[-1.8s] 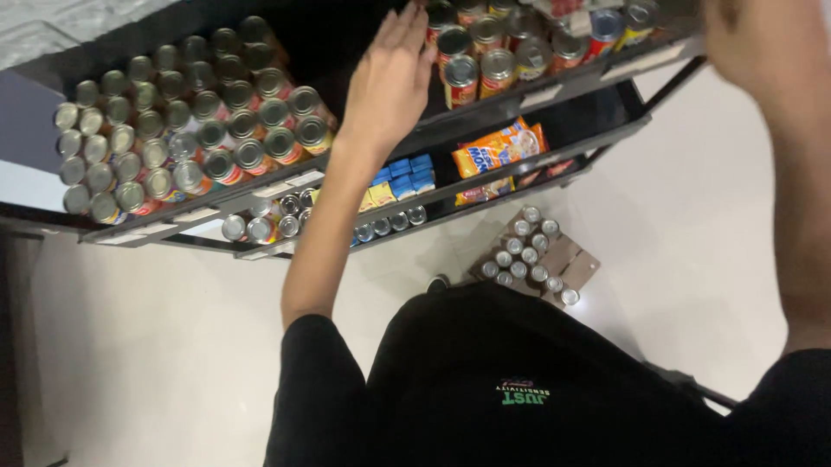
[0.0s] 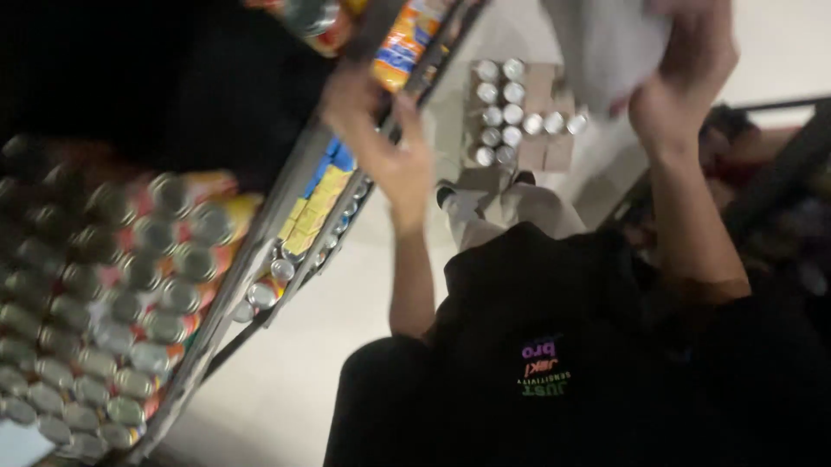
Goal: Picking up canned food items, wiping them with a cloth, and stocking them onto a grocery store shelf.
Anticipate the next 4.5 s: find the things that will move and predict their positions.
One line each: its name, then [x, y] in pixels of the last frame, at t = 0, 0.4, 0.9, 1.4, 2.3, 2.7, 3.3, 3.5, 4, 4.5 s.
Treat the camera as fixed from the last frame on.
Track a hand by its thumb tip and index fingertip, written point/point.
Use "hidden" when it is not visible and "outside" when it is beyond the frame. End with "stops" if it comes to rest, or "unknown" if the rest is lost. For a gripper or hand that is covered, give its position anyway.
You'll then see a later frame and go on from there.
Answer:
gray cloth with floral edge: hidden [664, 148] [641, 231] [669, 182] [398, 328] [382, 321] [423, 290] [417, 298] [397, 336] [373, 351]
yellow Vienna sausage can: [553, 123] [553, 123] [554, 143] [560, 147] [347, 262] [377, 254] [397, 218] [382, 223] [344, 238] [273, 287]
left hand: [411, 94]/[379, 75] [640, 185]/[620, 160] [559, 153]/[564, 128] [579, 149]/[571, 125] [306, 301]/[303, 261] [374, 277]/[340, 250] [359, 240]/[358, 203] [360, 232]/[333, 205] [322, 248]/[294, 236] [251, 280]/[187, 259]

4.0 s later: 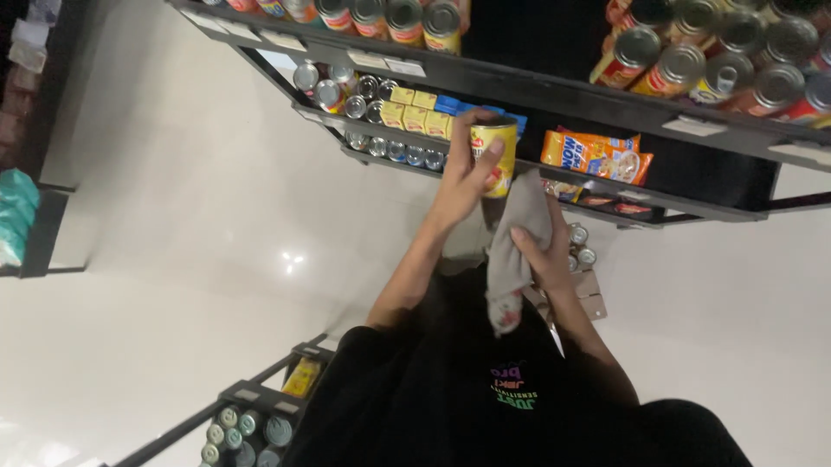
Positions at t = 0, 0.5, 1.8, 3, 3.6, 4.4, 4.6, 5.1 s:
gray cloth with floral edge: [515, 246] [489, 243] [476, 261] [527, 263] [547, 274] [528, 253] [512, 240] [474, 202]
yellow Vienna sausage can: [493, 158] [386, 101] [389, 75] outside [525, 24] outside stops
left hand: [501, 142]/[490, 110] [402, 82]/[410, 8] [416, 43]/outside outside [509, 41]/[531, 9] [455, 166]/[465, 152] [439, 173]/[451, 155] [463, 221]/[475, 163]
right hand: [515, 230]/[526, 196] [489, 240]/[503, 198] [470, 252]/[475, 212] [526, 257]/[542, 219] [550, 269]/[566, 238] [522, 241]/[542, 216] [504, 222]/[526, 193] [476, 229]/[512, 188]

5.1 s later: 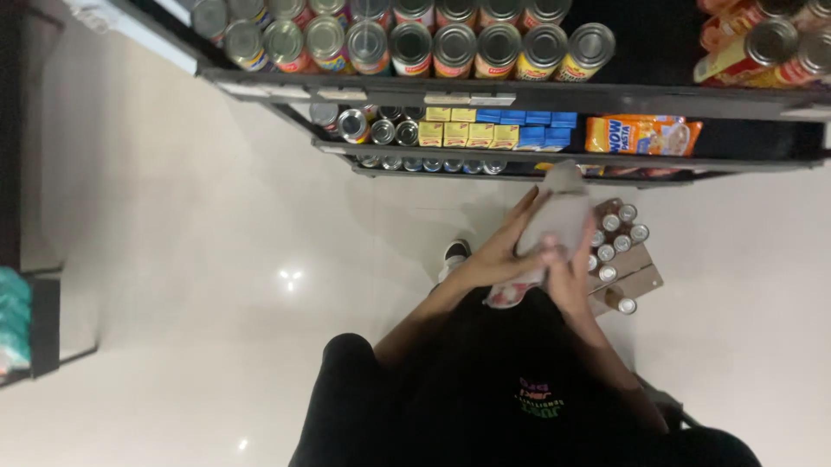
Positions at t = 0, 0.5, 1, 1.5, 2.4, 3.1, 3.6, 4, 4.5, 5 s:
gray cloth with floral edge: [551, 230] [582, 259] [573, 307] [582, 286] [636, 266] [667, 285] [656, 301] [635, 286] [562, 282] [550, 281]
left hand: [553, 256]/[549, 193] [560, 257]/[580, 237] [482, 102]/[466, 73] unknown
right hand: [551, 254]/[583, 207] [578, 258]/[600, 226] [591, 291]/[590, 266] [602, 281]/[604, 257] [664, 272]/[679, 238] [680, 283]/[704, 263] [708, 300]/[695, 255] [661, 282]/[712, 250] [589, 282]/[583, 261] [570, 293]/[583, 271]

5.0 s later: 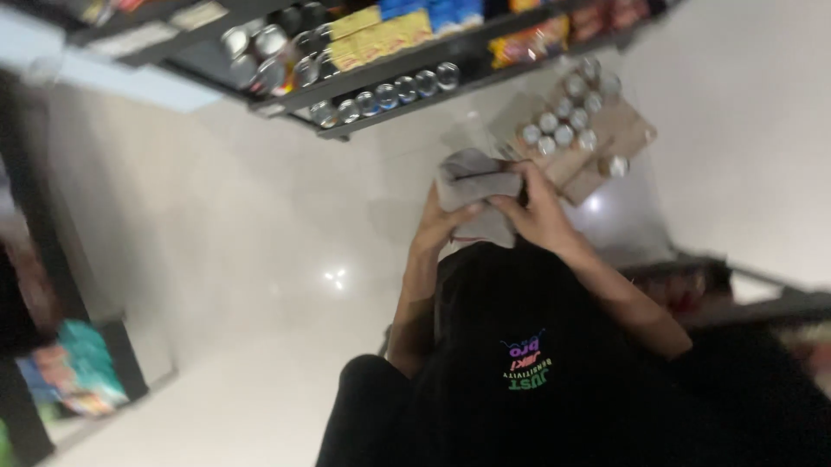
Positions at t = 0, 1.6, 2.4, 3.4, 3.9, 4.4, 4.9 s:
gray cloth with floral edge: [476, 195] [558, 176] [580, 166] [775, 231] [690, 319] [782, 227] [551, 115]
yellow Vienna sausage can: [614, 166] [614, 166] [614, 166] [614, 166] [619, 199] [661, 177] [500, 105]
right hand: [497, 200]/[504, 172] [559, 180]/[587, 145] [584, 173]/[608, 137] [790, 240]/[816, 235] [702, 327]/[703, 322] [755, 228]/[815, 224] [533, 143]/[581, 94]

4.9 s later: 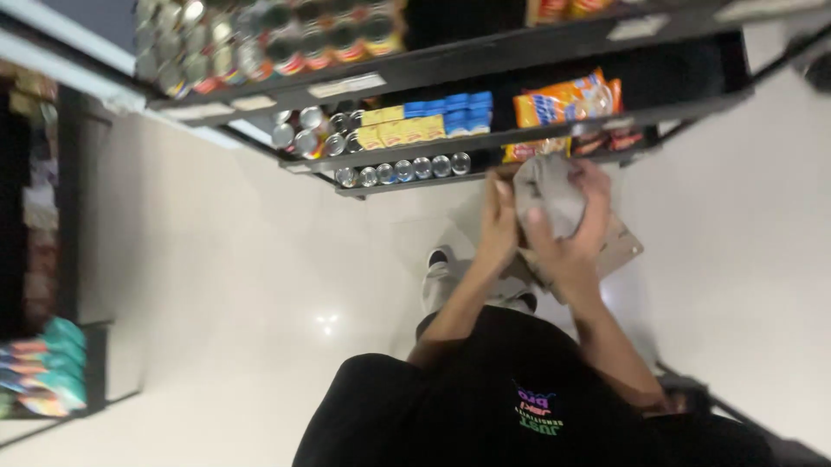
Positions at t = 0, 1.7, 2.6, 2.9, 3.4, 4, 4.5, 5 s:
gray cloth with floral edge: [548, 195] [616, 297] [668, 364] [695, 318] [649, 260] [588, 213] [531, 278] [604, 259]
yellow Vienna sausage can: [593, 259] [593, 259] [596, 265] [618, 299] [556, 229] [508, 228] [501, 180] outside
right hand: [531, 213]/[574, 183] [608, 298]/[640, 277] [659, 363]/[686, 363] [678, 319]/[709, 312] [616, 275]/[632, 242] [569, 237]/[598, 201] [525, 295]/[527, 264] [590, 278]/[609, 246]

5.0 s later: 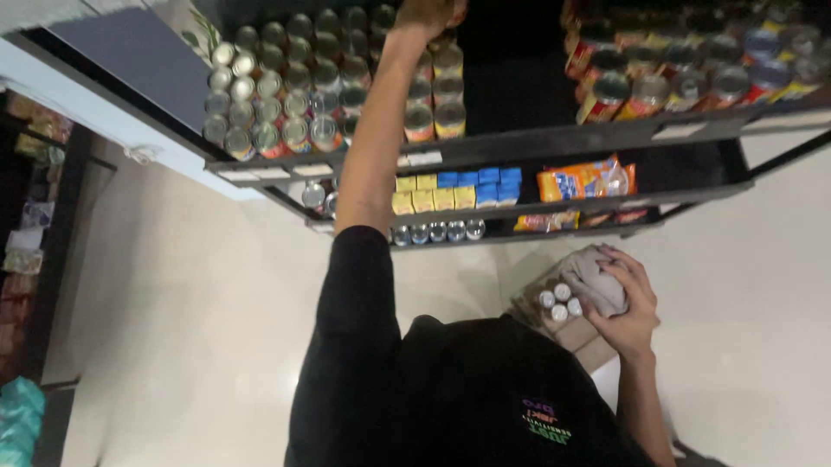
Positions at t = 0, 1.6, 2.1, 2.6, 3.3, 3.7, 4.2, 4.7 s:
gray cloth with floral edge: [593, 279] [652, 339] hidden hidden [461, 93] [486, 211] [537, 168] [544, 172]
red food can: hidden hidden hidden [563, 240] [453, 168] [430, 148] [456, 115] [469, 106]
left hand: outside/[459, 7] [565, 288]/[576, 276] unknown
right hand: [581, 298]/[598, 266] [637, 341]/[660, 329] unknown

